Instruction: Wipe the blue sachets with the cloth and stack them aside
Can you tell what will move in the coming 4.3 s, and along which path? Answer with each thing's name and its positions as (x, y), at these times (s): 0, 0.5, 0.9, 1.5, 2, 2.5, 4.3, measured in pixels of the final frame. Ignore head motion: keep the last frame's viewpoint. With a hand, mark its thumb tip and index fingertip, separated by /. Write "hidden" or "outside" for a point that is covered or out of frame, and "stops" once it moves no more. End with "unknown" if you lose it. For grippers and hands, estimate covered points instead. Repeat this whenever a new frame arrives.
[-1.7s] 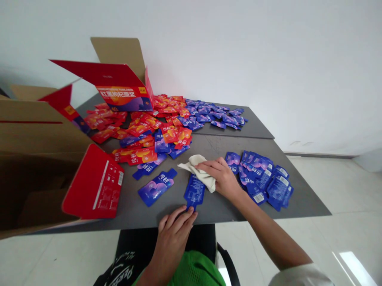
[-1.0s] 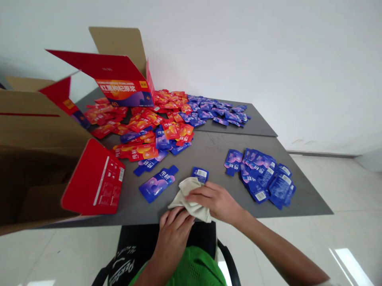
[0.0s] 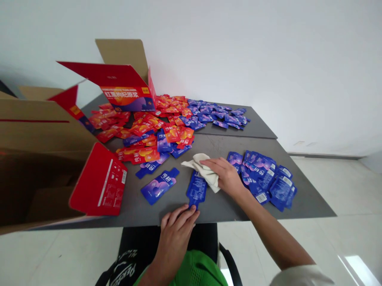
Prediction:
white cloth: (203, 168) (203, 165) (193, 198) (228, 199) (237, 216) (247, 232) hidden
blue sachet: (197, 188) (197, 186) (199, 179) (198, 186) (203, 185) (221, 170) (243, 154)
left hand: (191, 219)/(200, 212) (191, 219)/(200, 211) (192, 219)/(200, 213) (194, 195)/(186, 179) (201, 192)/(194, 188) (222, 166)/(213, 174) (166, 192)/(164, 178)
right hand: (209, 170)/(199, 160) (207, 167)/(198, 159) (201, 198)/(188, 193) (229, 199)/(228, 188) (236, 211)/(233, 201) (245, 224)/(240, 214) unknown

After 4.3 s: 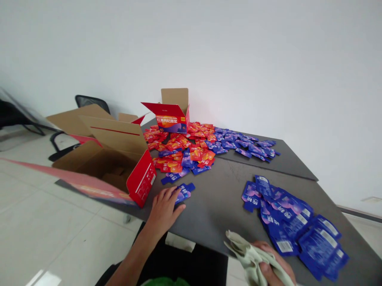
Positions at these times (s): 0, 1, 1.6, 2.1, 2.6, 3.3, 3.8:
white cloth: hidden (254, 265) (247, 235) (218, 205) (215, 206) (212, 202) (218, 199)
blue sachet: (180, 194) (210, 215) (208, 218) stops
left hand: (180, 203)/(181, 189) (201, 225)/(206, 208) (201, 252)/(205, 231) (196, 242)/(204, 237) stops

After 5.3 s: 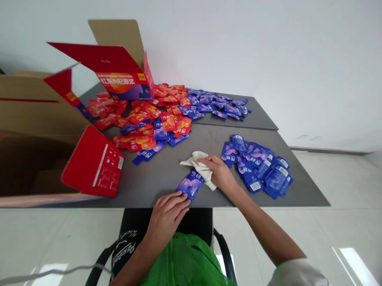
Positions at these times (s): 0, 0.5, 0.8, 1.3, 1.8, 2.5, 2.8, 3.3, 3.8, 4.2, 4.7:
white cloth: (200, 167) (196, 177) (200, 174) (209, 164) (204, 163) (229, 194) (231, 194) (233, 193) (192, 194) (198, 160) (200, 160)
blue sachet: (190, 185) (189, 189) (189, 188) (191, 184) (191, 184) (196, 183) (191, 189) (193, 182) (194, 173) (192, 182) (192, 181)
left hand: (187, 208)/(191, 202) (187, 208)/(191, 203) (187, 208)/(191, 203) (187, 208)/(191, 202) (187, 208)/(192, 203) (204, 179)/(201, 165) (202, 172)/(200, 172) (197, 202)/(201, 201) (190, 211)/(196, 206) stops
right hand: (205, 171)/(196, 163) (203, 180)/(191, 172) (206, 178)/(196, 167) (212, 167)/(203, 157) (210, 169)/(200, 160) (231, 194)/(232, 184) (232, 193)/(233, 183) (234, 192)/(235, 184) (200, 193)/(192, 185) (201, 164)/(193, 156) (203, 164)/(194, 156)

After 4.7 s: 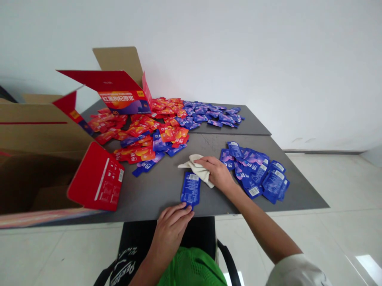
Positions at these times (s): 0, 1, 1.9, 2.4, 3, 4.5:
white cloth: (198, 168) (200, 166) (189, 189) (186, 198) (191, 183) (205, 165)
blue sachet: (191, 189) (190, 188) (189, 196) (192, 178) (187, 195) (190, 187)
right hand: (201, 171)/(192, 164) (203, 170)/(194, 164) (194, 190)/(184, 186) (193, 198)/(181, 192) (196, 184)/(186, 179) (209, 167)/(202, 158)

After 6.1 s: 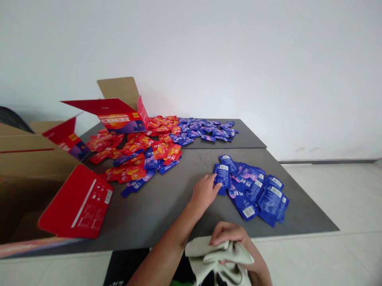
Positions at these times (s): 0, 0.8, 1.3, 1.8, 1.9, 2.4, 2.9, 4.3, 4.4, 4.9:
white cloth: (217, 259) (215, 256) (215, 256) (215, 257) (215, 257) (219, 262) (215, 222) (164, 219) (167, 211) (167, 208)
blue sachet: (168, 167) (168, 167) (171, 165) (177, 167) (178, 169) (174, 199) (172, 207) (174, 194) (176, 189) (176, 188)
left hand: (220, 184)/(217, 175) (182, 177)/(182, 171) (175, 169)/(173, 163) (180, 170)/(176, 165) (181, 172)/(177, 167) (174, 191)/(172, 182) (173, 245)/(179, 230) (172, 243)/(171, 230) stops
right hand: (221, 270)/(212, 246) (220, 267)/(211, 246) (221, 269)/(211, 249) (222, 269)/(212, 249) (223, 269)/(213, 249) (222, 267)/(213, 248) (214, 215)/(213, 204) (174, 212)/(158, 208) (175, 209)/(162, 205) (174, 207)/(163, 202)

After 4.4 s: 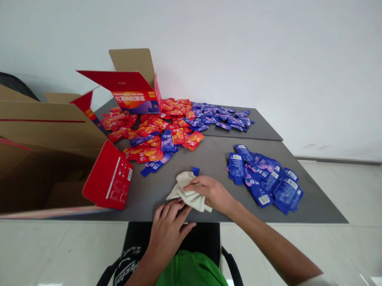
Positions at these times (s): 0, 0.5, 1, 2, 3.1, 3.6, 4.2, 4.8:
white cloth: (188, 191) (188, 189) (187, 194) (187, 198) (189, 199) (204, 167) (227, 178) (231, 179)
blue sachet: (194, 173) (194, 172) (194, 174) (193, 176) (193, 177) (191, 188) (193, 187) (200, 195)
left hand: (192, 220)/(192, 207) (191, 221)/(192, 207) (191, 220)/(191, 209) (190, 220)/(190, 211) (190, 220)/(190, 211) (192, 212)/(193, 201) (200, 179)/(198, 167) (197, 211)/(200, 217)
right hand: (195, 190)/(184, 186) (195, 189)/(185, 184) (192, 193)/(182, 188) (193, 198)/(182, 192) (197, 199)/(185, 192) (208, 167)/(200, 158) (228, 179)/(229, 170) (231, 177)/(232, 168)

